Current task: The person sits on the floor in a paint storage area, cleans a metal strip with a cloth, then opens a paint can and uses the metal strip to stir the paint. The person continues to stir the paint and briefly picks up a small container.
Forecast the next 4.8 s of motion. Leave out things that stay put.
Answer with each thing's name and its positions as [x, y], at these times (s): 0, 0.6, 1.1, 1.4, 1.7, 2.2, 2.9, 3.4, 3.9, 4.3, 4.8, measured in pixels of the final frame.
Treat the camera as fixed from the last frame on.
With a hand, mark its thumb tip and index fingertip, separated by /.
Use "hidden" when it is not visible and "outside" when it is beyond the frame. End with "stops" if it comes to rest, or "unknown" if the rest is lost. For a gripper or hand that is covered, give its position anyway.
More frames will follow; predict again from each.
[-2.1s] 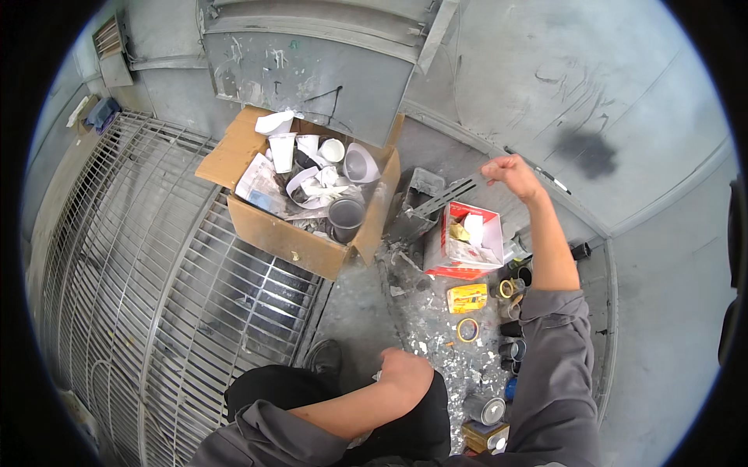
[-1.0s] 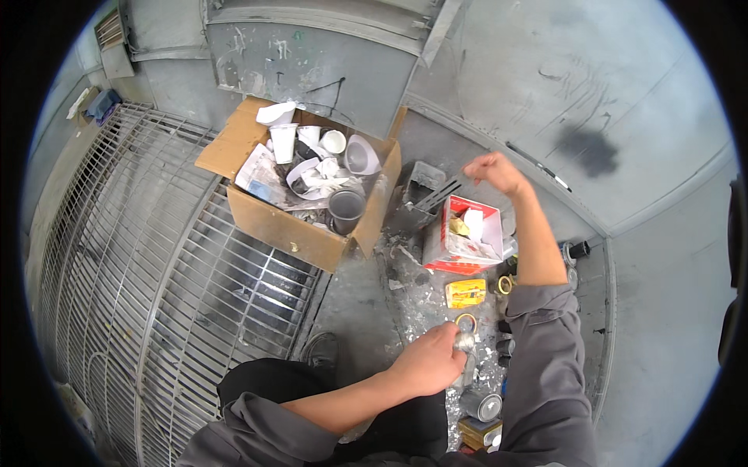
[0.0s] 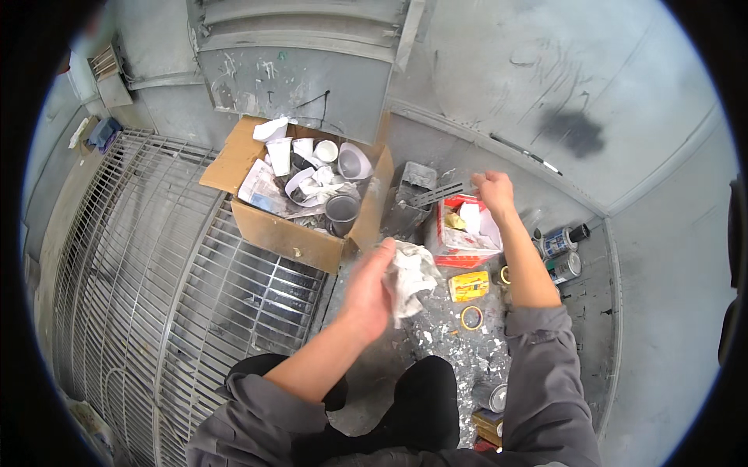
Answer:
slotted metal strip: [436, 195] [436, 233] [448, 228] [424, 233] [425, 225] [426, 216] [398, 292] [387, 336] [402, 361] [469, 347] [495, 368]
stained white cloth: [411, 278] [397, 308] [416, 301] [445, 311] [472, 328] [478, 324] [459, 297] [416, 273] [427, 294] [406, 252] [453, 190]
left hand: [384, 239]/[402, 248] [364, 260]/[380, 261] [371, 262]/[386, 261] [385, 256]/[413, 261] [417, 281]/[429, 272] [434, 289]/[442, 297] [410, 248]/[421, 254] [371, 221]/[383, 228] [379, 239]/[376, 250] [387, 227]/[376, 241] [419, 192]/[422, 171]
right hand: [475, 177]/[475, 186] [456, 272]/[457, 277] [466, 280]/[453, 291] [440, 306]/[424, 318] [429, 311]/[416, 321] [418, 320]/[404, 335] [409, 379]/[399, 396] [419, 422]/[413, 439] [440, 438]/[436, 454] [471, 438]/[459, 448] [467, 445]/[456, 453]

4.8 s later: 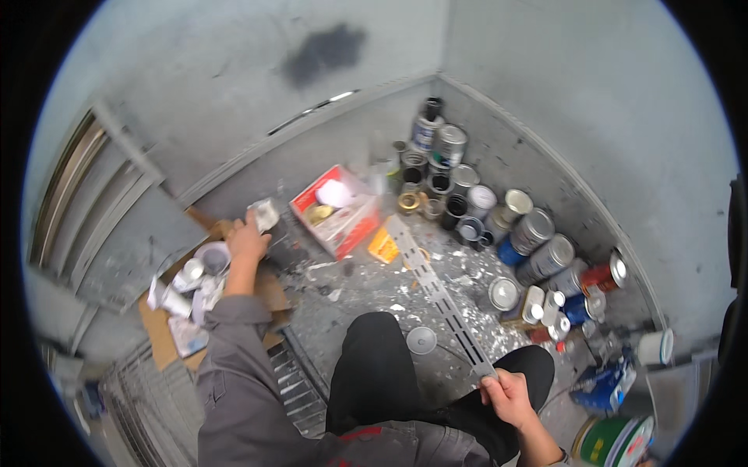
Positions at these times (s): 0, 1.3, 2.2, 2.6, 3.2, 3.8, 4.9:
slotted metal strip: [442, 300] [552, 427] [554, 431] [553, 429] [547, 366] [531, 355] [536, 363]
metal can of yellowish paint: [500, 295] [502, 299] [489, 321] [491, 322] [490, 315] stops
round metal can lid: [504, 293] [505, 297] [494, 319] [498, 320] [488, 299] [425, 284] [437, 283]
left hand: [262, 231]/[249, 215] [489, 307]/[504, 290] [475, 329]/[489, 316] [483, 324]/[492, 308] [483, 293]/[484, 285] [416, 261]/[413, 260] [469, 315]/[457, 309]
right hand: [483, 380]/[483, 392] [541, 421]/[552, 406] [546, 422]/[555, 411] [547, 419]/[553, 410] [550, 370]/[548, 361] [535, 358]/[533, 351] [544, 373]/[542, 364]

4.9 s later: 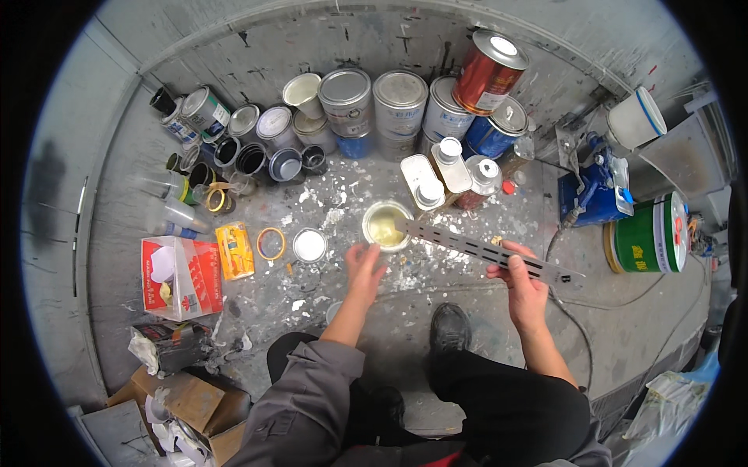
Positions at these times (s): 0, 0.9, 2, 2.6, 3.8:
slotted metal strip: [493, 253] [508, 240] [498, 263] [500, 264] [509, 283]
metal can of yellowish paint: [387, 226] [351, 250] [371, 251] [381, 260] [388, 222]
left hand: [373, 245]/[362, 245] [321, 260]/[337, 254] [348, 259]/[340, 250] [348, 267]/[348, 251] [357, 238]/[359, 236]
right hand: [514, 259]/[504, 245] [559, 256]/[546, 239] [546, 274]/[532, 261] [551, 277]/[538, 264] [560, 286]/[545, 277]

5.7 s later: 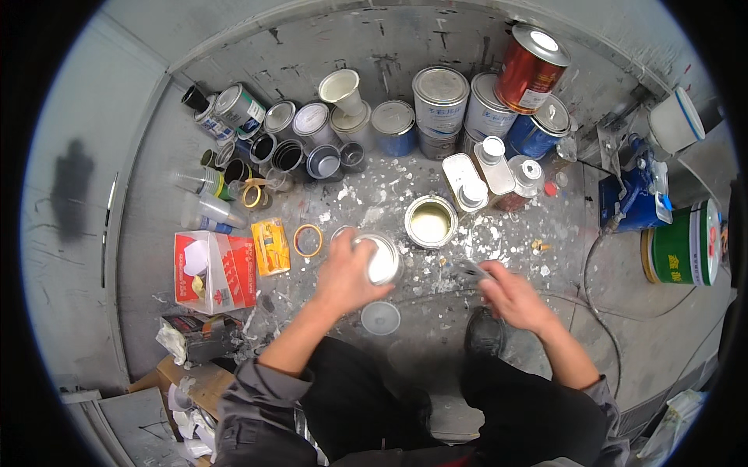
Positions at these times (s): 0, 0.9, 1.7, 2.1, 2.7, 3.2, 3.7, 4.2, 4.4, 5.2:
slotted metal strip: [475, 271] hidden hidden hidden hidden hidden [469, 315] hidden hidden hidden
metal can of white paint: [375, 262] [400, 274] [408, 276] [410, 279] [410, 280] [409, 282] [408, 281] [410, 274] [407, 275] [414, 280]
round metal can lid: [375, 259] [398, 273] [405, 275] [408, 278] [407, 278] [407, 280] [406, 279] [408, 272] [405, 274] [412, 278]
left hand: [386, 286]/[371, 247] [420, 296]/[401, 257] [430, 299]/[409, 258] [432, 299]/[411, 261] [430, 301]/[409, 263] [429, 300]/[410, 267] [426, 299]/[406, 263] [426, 296]/[407, 248] [419, 299]/[413, 250] [428, 301]/[414, 251]
right hand: [486, 285]/[479, 279] [430, 260]/[434, 256] [435, 272]/[442, 261] [434, 265]/[442, 262] [433, 265]/[445, 274] [429, 267]/[438, 272] [428, 260]/[426, 279] [439, 270]/[450, 275] stops

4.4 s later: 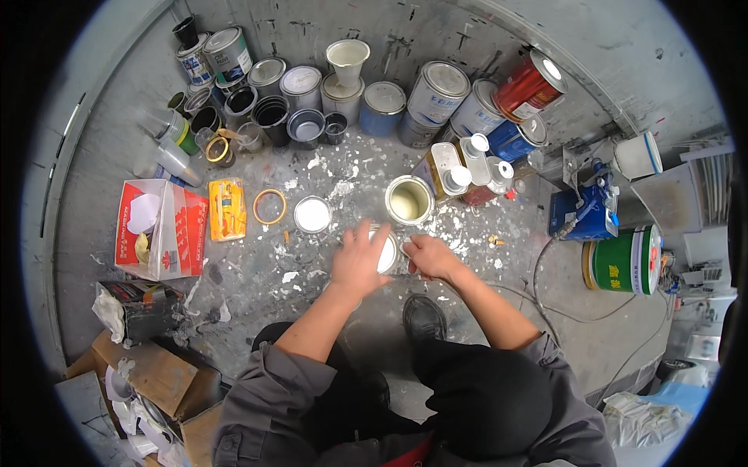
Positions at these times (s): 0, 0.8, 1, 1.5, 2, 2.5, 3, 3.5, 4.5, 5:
slotted metal strip: hidden hidden [425, 290] [429, 287] [433, 283] [437, 280] [420, 287] [442, 297] [442, 293] [465, 295]
round metal can lid: [378, 249] [383, 254] [383, 252] [380, 252] [387, 252] [385, 252] [383, 253] [383, 251] [376, 241] [301, 231]
left hand: [385, 277]/[387, 226] [393, 280]/[386, 227] [393, 277]/[386, 226] [387, 283]/[394, 231] [388, 284]/[400, 235] [397, 279]/[389, 228] [397, 279]/[381, 227] [393, 279]/[396, 234] [385, 260]/[375, 216] [313, 247]/[293, 216]
right hand: [408, 246]/[412, 257] [405, 247]/[411, 252] [408, 244]/[405, 267] [410, 254]/[408, 262] [413, 252]/[420, 260] [407, 247]/[408, 261] [405, 256]/[411, 269] [407, 257]/[405, 271] [408, 256]/[408, 271] [431, 260]/[432, 272]

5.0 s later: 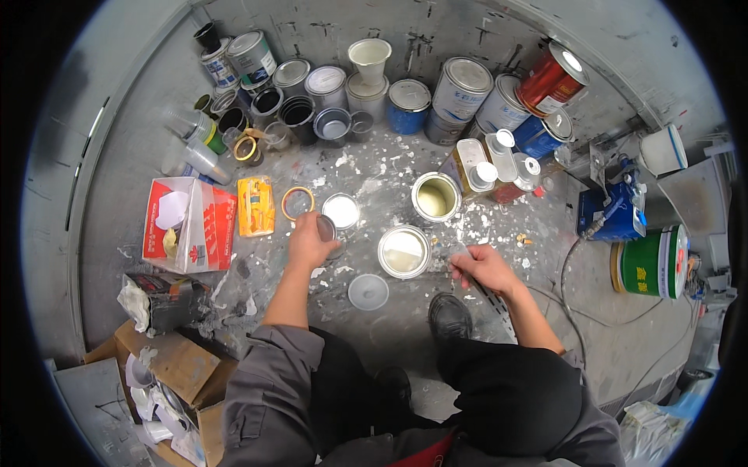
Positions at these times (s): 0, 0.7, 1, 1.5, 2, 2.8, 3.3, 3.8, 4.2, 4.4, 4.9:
slotted metal strip: [487, 293] [465, 250] [429, 237] [437, 240] [433, 241] [451, 231] [445, 233] [446, 236] [452, 230] stops
left hand: [337, 245]/[317, 215] [332, 220]/[314, 200] [351, 217]/[334, 199] [362, 242]/[359, 231] [362, 242]/[357, 228] stops
right hand: [454, 257]/[454, 270] [475, 260]/[470, 240] [419, 243]/[408, 236] [421, 249]/[415, 239] [421, 244]/[415, 239] [426, 244]/[422, 235] [425, 240]/[421, 232] [429, 240]/[427, 230] [434, 235]/[431, 227] stops

